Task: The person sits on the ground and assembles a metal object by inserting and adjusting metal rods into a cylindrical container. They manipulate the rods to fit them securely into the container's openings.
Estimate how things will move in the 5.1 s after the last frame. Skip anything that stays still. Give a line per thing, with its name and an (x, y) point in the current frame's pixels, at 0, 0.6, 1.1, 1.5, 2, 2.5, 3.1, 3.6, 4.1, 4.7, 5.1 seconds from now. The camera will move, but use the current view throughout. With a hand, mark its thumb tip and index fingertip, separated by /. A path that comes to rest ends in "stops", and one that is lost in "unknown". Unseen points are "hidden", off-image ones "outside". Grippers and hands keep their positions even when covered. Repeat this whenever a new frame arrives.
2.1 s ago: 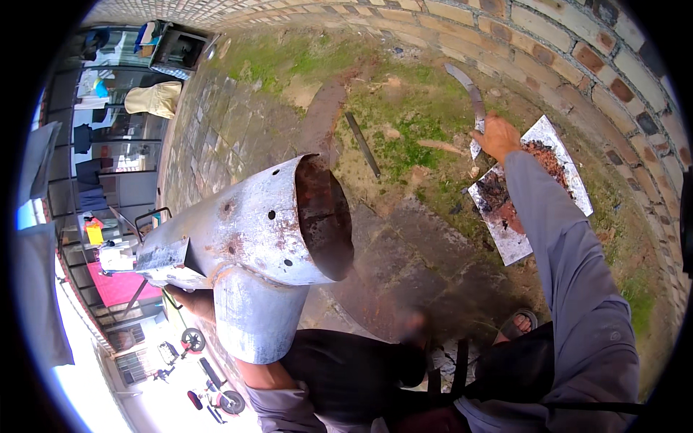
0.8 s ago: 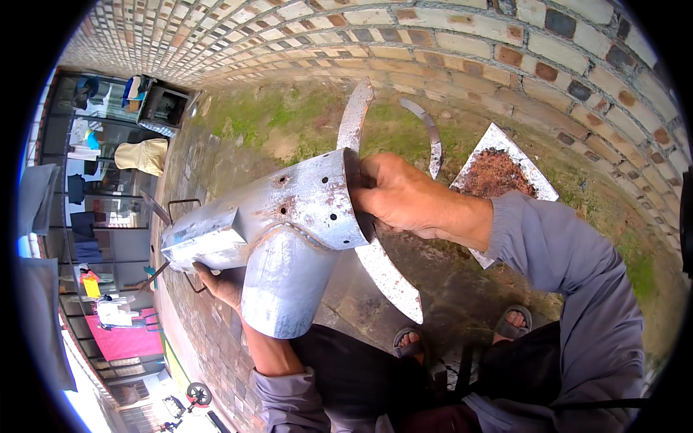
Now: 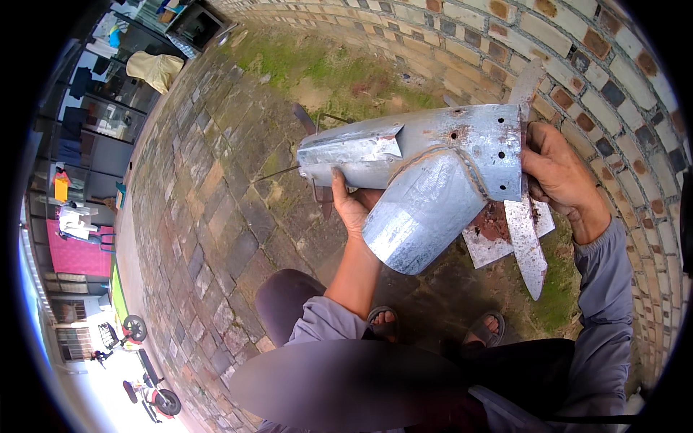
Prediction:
galvanized metal pipe stove: (424, 162) (463, 174) (429, 175) (399, 208) (416, 209) (362, 202) stops
curved rusty metal strip: (524, 179) (521, 157) (407, 162) (350, 196) (332, 184) (332, 184) (333, 164) (342, 175) (342, 173) (335, 171) (335, 171)
curved rusty metal strip: (464, 126) (464, 126) (464, 126) (464, 126) (464, 126) (464, 126) (467, 127) (468, 138) (453, 94) (330, 122) (331, 146)
left hand: (332, 169)/(363, 150) (393, 200)/(427, 175) (389, 211)/(419, 176) (382, 203)/(410, 178) (387, 211)/(412, 200) (275, 170)/(290, 161) (326, 134)/(328, 134) (343, 128)/(358, 134) (323, 118)/(343, 130) (287, 133)/(303, 122) (280, 162)/(279, 136)
right hand: (505, 150)/(505, 159) (505, 124)/(518, 121) (395, 128)/(427, 126) (341, 180)/(386, 157) (362, 140)/(401, 135) (471, 147)/(480, 154) (454, 157)/(471, 155) (472, 163)/(485, 162) (483, 129)/(487, 132) (424, 131)/(421, 121) (411, 133)/(409, 123)

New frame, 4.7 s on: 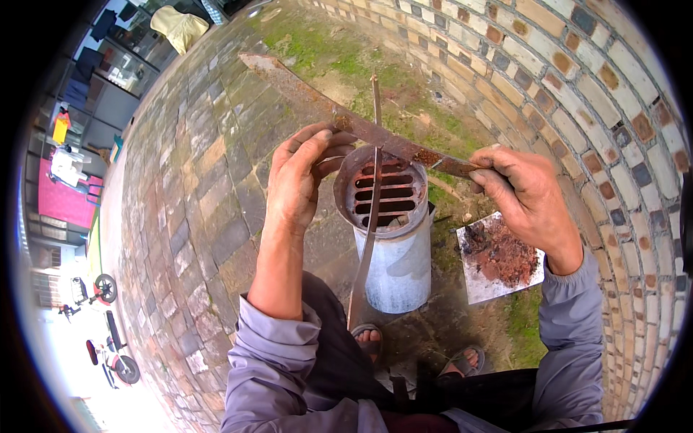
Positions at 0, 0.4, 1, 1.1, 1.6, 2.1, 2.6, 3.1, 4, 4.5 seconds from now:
curved rusty metal strip: (374, 134) (368, 161) (378, 167) (376, 171) (381, 177) (382, 176) (363, 174) (363, 173) (384, 175) (382, 179)
left hand: (322, 134)/(339, 125) (313, 168)/(312, 135) (306, 170)/(312, 159) (310, 177)/(313, 165) (313, 182)/(314, 171) (308, 184)/(310, 173) (284, 175)/(289, 165) (286, 172)/(293, 167) (307, 176)/(317, 174) (315, 187)/(320, 180)
right hand: (478, 176)/(478, 164) (464, 175)/(466, 163) (470, 160)/(481, 152) (470, 160)/(480, 151) (474, 161)/(483, 150) (472, 157)/(483, 149) (447, 162)/(459, 153) (447, 158)/(458, 144) unknown

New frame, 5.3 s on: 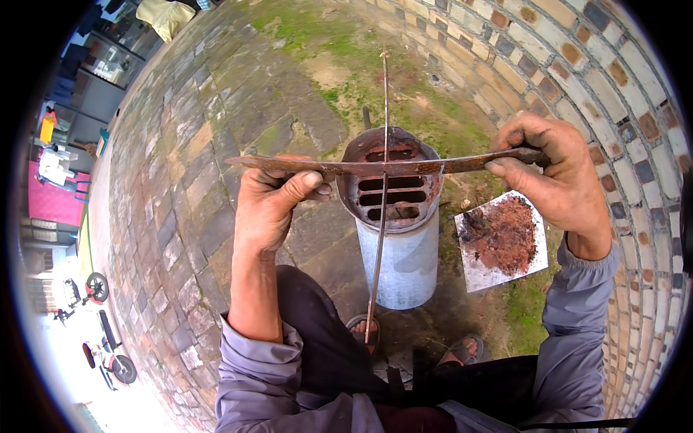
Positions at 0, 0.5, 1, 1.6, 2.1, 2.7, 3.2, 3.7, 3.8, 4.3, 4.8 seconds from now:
curved rusty metal strip: (388, 169) (390, 172) (398, 187) (395, 186) (398, 190) (398, 189) (397, 192) (399, 194) (401, 195) (397, 202) (402, 206)
left hand: (314, 175)/(317, 166) (340, 186)/(329, 161) (354, 196)/(340, 171) (346, 194)/(334, 178) (347, 197)/(338, 184) (351, 212)/(336, 183) (356, 212)/(337, 184) (327, 200)/(324, 182) (321, 205)/(321, 189) (320, 212)/(319, 197) (327, 220)/(325, 206)
right hand: (497, 165)/(503, 153) (498, 177)/(512, 165) (514, 191)/(514, 181) (507, 189)/(505, 181) (514, 196)/(508, 184) (515, 195)/(512, 183) (515, 204)/(509, 187) (510, 208)/(497, 194) (500, 217)/(501, 196) (501, 214)/(490, 199) (506, 216)/(501, 201)

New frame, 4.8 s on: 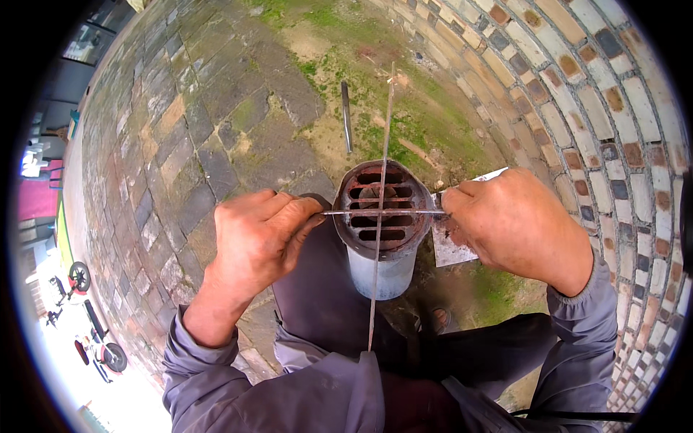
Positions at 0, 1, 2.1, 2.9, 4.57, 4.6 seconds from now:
curved rusty metal strip: (380, 211) (380, 211) (372, 195) stops
curved rusty metal strip: (381, 212) (376, 182) (393, 166) (402, 168) stops
left hand: (311, 221)/(309, 210) (312, 185)/(306, 178) (382, 224)/(410, 238) (386, 231)/(403, 248) (388, 228)/(408, 244) (387, 227)/(407, 242)
right hand: (476, 225)/(472, 212) (461, 191)/(461, 183) (458, 186)/(470, 175) (467, 194)/(476, 181) (472, 195)/(482, 179) (472, 196)/(482, 178)

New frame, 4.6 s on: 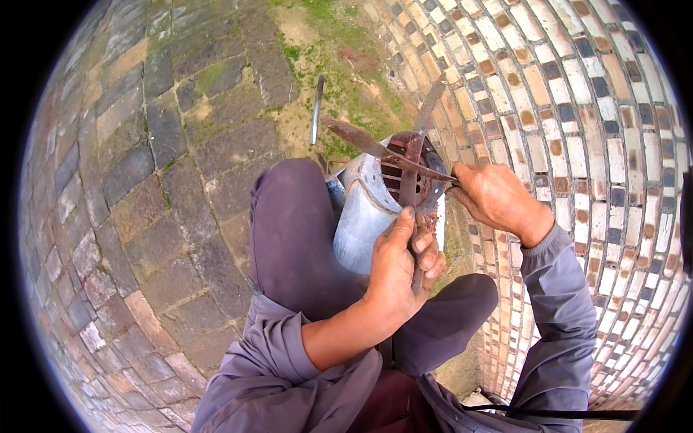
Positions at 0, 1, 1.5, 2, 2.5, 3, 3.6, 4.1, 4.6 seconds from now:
curved rusty metal strip: (409, 176) (409, 174) (409, 172) (408, 171) (416, 176) (406, 176) (403, 173) (407, 179) (403, 164)
curved rusty metal strip: (401, 162) (398, 154) (406, 158) (407, 158) (406, 164) (402, 167) (402, 167) (418, 169) (418, 169)
left hand: (404, 207)/(421, 221) (404, 200)/(419, 213) (404, 200)/(417, 215) (396, 196)/(407, 216) (402, 212)/(411, 224) (391, 211)/(398, 222) (390, 207)/(403, 220) (391, 213)/(403, 231) (384, 199)/(396, 221)
right hand: (458, 195)/(468, 182) (435, 170)/(433, 159) (430, 172)/(426, 160) (424, 170)/(422, 162) (413, 173)/(411, 163) (411, 175)/(407, 166) (413, 179)/(409, 165) (442, 151)/(424, 131) (439, 127)/(403, 124)

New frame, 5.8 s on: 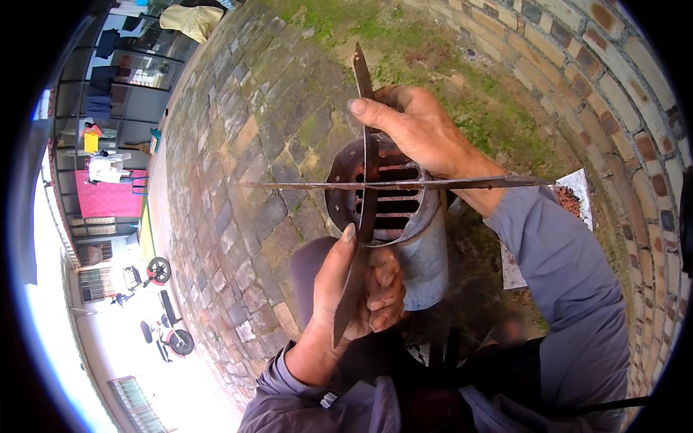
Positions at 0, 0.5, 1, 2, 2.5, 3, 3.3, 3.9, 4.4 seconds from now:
curved rusty metal strip: (370, 186) (366, 188) (364, 187) (355, 189) (359, 191) (363, 198) (365, 198) (363, 203) (364, 205)
left hand: (339, 224)/(378, 280) (345, 224)/(364, 276) (342, 226)/(360, 276) (249, 240)/(287, 273) (339, 248)/(331, 227) (373, 260)/(357, 226) (377, 250)/(359, 223) (373, 254)/(358, 225) (380, 264)/(362, 230)
right hand: (351, 105)/(360, 118) (349, 106)/(360, 118) (346, 108)/(362, 120) (338, 112)/(354, 124) (341, 118)/(353, 124) (339, 120)/(346, 125) (347, 115)/(361, 132) (340, 115)/(363, 129) (337, 115)/(360, 131)

